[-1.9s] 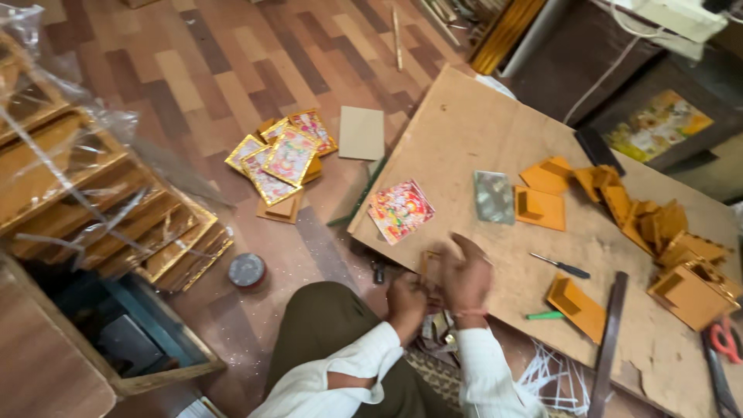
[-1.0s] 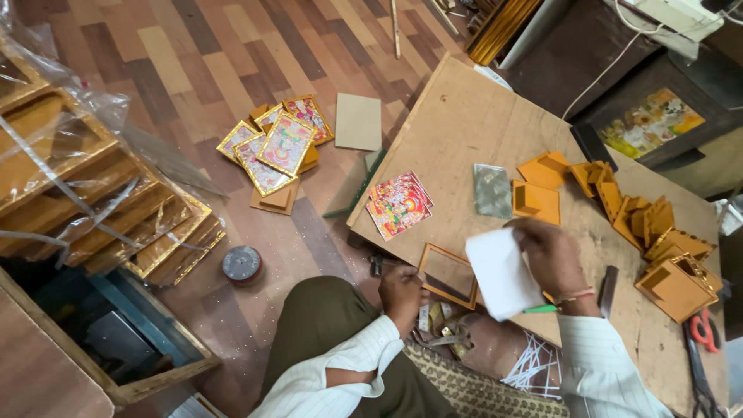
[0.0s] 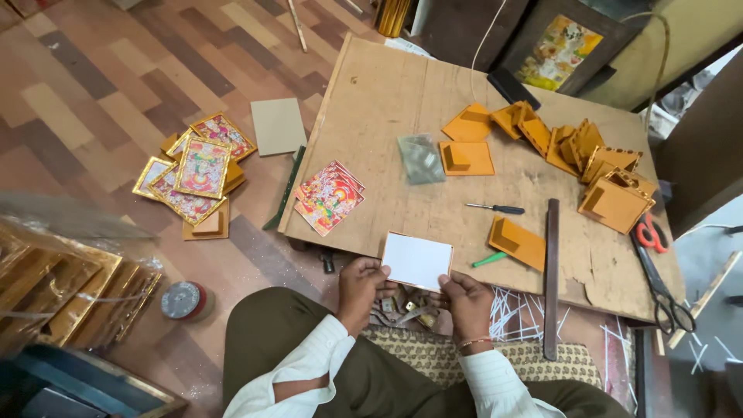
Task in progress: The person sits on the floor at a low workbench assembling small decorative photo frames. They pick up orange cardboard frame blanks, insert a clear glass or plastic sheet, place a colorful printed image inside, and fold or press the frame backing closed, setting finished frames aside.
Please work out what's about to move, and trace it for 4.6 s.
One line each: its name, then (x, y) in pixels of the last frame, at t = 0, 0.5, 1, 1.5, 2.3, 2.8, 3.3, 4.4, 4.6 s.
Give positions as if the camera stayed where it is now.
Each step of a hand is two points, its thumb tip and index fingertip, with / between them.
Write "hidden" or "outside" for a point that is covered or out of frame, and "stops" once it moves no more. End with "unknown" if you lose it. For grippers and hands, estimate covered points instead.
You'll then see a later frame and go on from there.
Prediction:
gold-edged orange photo frame: (417, 262) (400, 255) (403, 253) (407, 250) (431, 293) (410, 352) (395, 326) (372, 326) (369, 322)
orange frame backing with stand: (518, 243) (518, 243) (485, 227) (405, 247) (430, 292) (410, 353) (396, 327) (372, 327) (370, 323)
colorful printed picture with white back: (417, 261) (400, 254) (403, 253) hidden hidden hidden hidden hidden hidden
left hand: (387, 267)/(385, 267) (375, 264)/(372, 263) (374, 258)/(377, 261) (378, 262)/(382, 261) (396, 271)/(404, 271) (412, 349)/(409, 305) (390, 309)/(380, 286) (391, 315)/(380, 300) (390, 309)/(382, 296)
right hand: (443, 279)/(441, 274) (483, 254)/(490, 247) (470, 251)/(477, 226) (394, 269)/(397, 248) (458, 268)/(468, 245) (433, 328)/(433, 310) (418, 342)/(420, 320) (413, 324)/(403, 311) (405, 319)/(403, 302)

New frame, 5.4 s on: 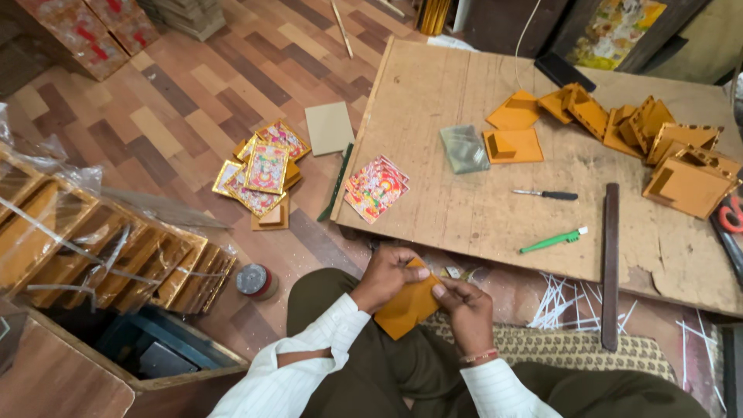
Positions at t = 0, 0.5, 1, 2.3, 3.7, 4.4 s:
gold-edged orange photo frame: (409, 301) (411, 294) (409, 302) (444, 259) (441, 275) (256, 159)
orange frame backing with stand: (409, 302) (411, 295) (409, 304) hidden hidden (256, 158)
colorful printed picture with white back: hidden hidden hidden (443, 260) (439, 276) hidden
left hand: (427, 272)/(426, 270) (423, 257)/(418, 262) (422, 269)/(420, 261) (405, 236)/(419, 233) (421, 242)/(429, 245) (271, 156)/(265, 155)
right hand: (438, 288)/(436, 278) (437, 273)/(436, 263) (427, 274)/(429, 262) (464, 291)/(469, 269) (482, 281)/(469, 277) (471, 288)/(470, 279)

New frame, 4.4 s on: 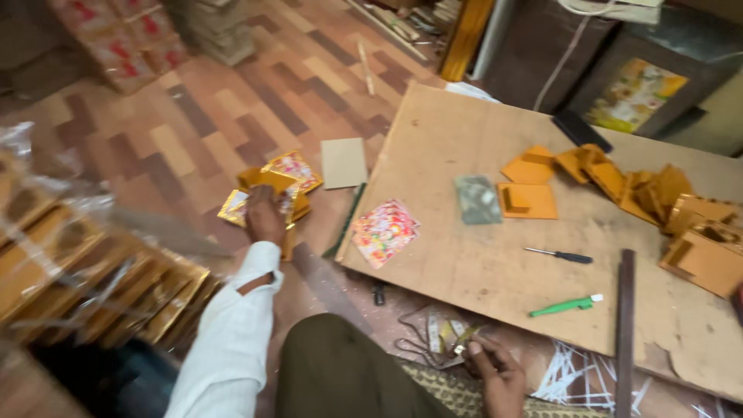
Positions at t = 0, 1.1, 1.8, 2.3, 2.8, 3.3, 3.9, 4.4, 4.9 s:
gold-edged orange photo frame: (267, 186) (202, 161) stops
orange frame backing with stand: (267, 185) (203, 160) stops
gold-edged orange photo frame: (527, 201) (473, 279) (465, 319) (452, 314) (431, 290) (431, 287) (441, 285) (470, 286) (482, 302)
orange frame backing with stand: (527, 201) (472, 275) (465, 319) (482, 304) (557, 282) (552, 279) stops
clear glass sheet: (477, 199) (477, 199) (477, 199) (477, 199) (477, 199) (477, 199) (476, 199) (501, 287) (483, 301)
left hand: (283, 189)/(277, 187) (458, 282)/(459, 266) (452, 317)/(463, 308) (436, 296)/(441, 297) (416, 295)/(415, 289) (418, 298)/(421, 291) (420, 291)/(424, 291) (440, 290)/(447, 284) (456, 307)/(460, 301)
right hand: (475, 345)/(475, 334) (451, 317)/(466, 292) (509, 317)/(495, 310) (508, 307)/(507, 305) (492, 256)/(511, 241) (413, 256)/(426, 227) (493, 221)/(488, 210) (527, 297)/(530, 287) (512, 320)/(517, 312)

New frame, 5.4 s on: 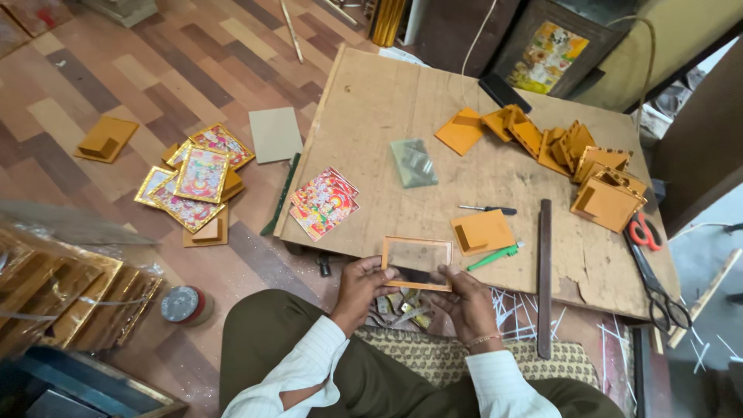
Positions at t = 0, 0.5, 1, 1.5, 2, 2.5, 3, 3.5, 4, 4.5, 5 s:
gold-edged orange photo frame: (417, 264) (416, 270) (408, 263) (394, 249) (397, 248) (392, 248) (392, 250) (389, 249) (396, 253) (392, 248) (411, 260)
clear glass sheet: (417, 262) (416, 270) (410, 262) (398, 248) (400, 248) (395, 247) hidden hidden hidden hidden hidden
colorful printed picture with white back: hidden hidden hidden (322, 207) (321, 217) (375, 176) (324, 207) (388, 240) (397, 243) (392, 247) (410, 258)
left hand: (391, 268)/(394, 260) (388, 271)/(392, 261) (383, 265)/(383, 264) (340, 254)/(358, 245) (343, 258)/(360, 247) (364, 250)/(362, 254) (352, 251)/(348, 255) (371, 242)/(370, 240) (358, 253)/(359, 254) (368, 257)/(363, 254) (381, 258)/(378, 250)
right hand: (454, 271)/(445, 270) (448, 276)/(444, 272) (433, 273)/(434, 266) (315, 256)/(320, 231) (319, 249)/(319, 236) (386, 163)/(390, 157) (334, 207)/(334, 201) (430, 234)/(443, 216) (432, 254)/(433, 252) (424, 259)/(428, 253) (435, 264)/(435, 267)

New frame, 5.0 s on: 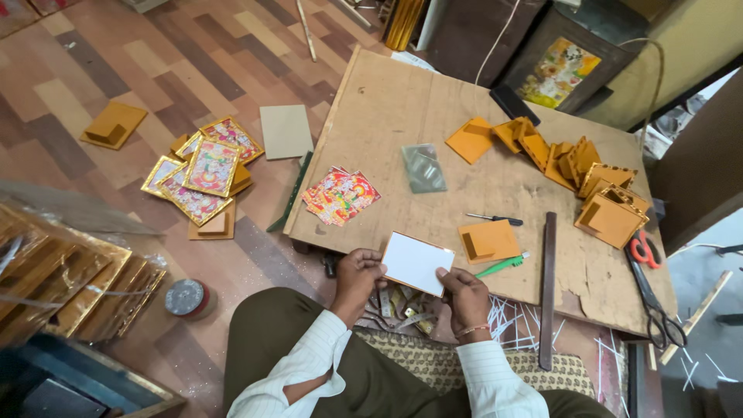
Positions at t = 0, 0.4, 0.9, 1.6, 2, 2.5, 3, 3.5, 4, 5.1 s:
gold-edged orange photo frame: (417, 265) (413, 270) (411, 271) (411, 273) (411, 279) (409, 279) (408, 283) (410, 277) (403, 261) (406, 256)
orange frame backing with stand: (489, 240) (489, 240) (489, 240) (489, 240) (489, 240) (489, 240) (489, 240) (489, 240) (492, 239) (403, 253)
colorful printed picture with white back: (417, 264) (413, 269) (411, 270) (412, 273) (411, 279) (409, 279) (408, 282) (410, 277) (403, 260) hidden
left hand: (387, 261)/(385, 253) (388, 260)/(389, 256) (387, 260)/(385, 256) (387, 260)/(388, 261) (396, 265)/(398, 259) (396, 266)/(398, 257) (396, 267)/(396, 259) (384, 264)/(384, 265) (377, 257)/(371, 261) (378, 265)/(380, 260)
right hand: (440, 271)/(440, 273) (436, 277)/(436, 281) (437, 276)/(435, 279) (445, 276)/(442, 272) (446, 281)/(443, 274) (458, 273)/(443, 277) (443, 278)/(440, 281) (435, 284)/(436, 281) (475, 247)/(492, 232) (386, 275)/(400, 255)

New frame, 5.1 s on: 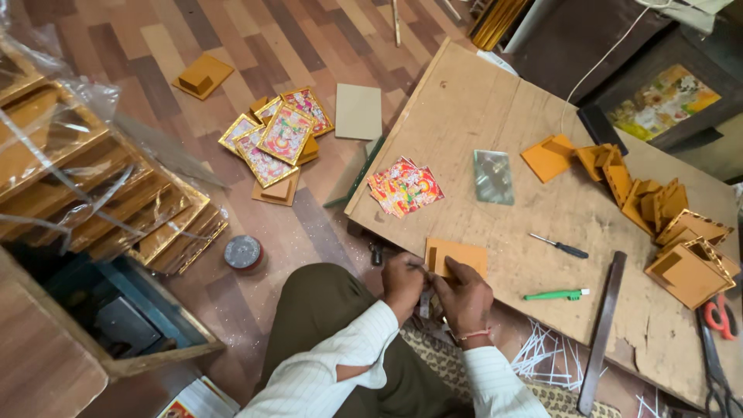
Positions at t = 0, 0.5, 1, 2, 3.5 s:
gold-edged orange photo frame: (455, 262) (462, 281) (410, 317) (406, 314) (465, 297)
orange frame backing with stand: (456, 259) (464, 280) (412, 319) (408, 316) (467, 296)
left hand: (424, 264)/(427, 260) (426, 273)/(427, 269) (428, 303)/(427, 295) (433, 286)/(431, 281) (441, 288)/(443, 271)
right hand: (432, 276)/(449, 260) (495, 297)/(487, 289) (455, 321)/(439, 315) (437, 310)/(439, 299) (492, 307)/(487, 298)

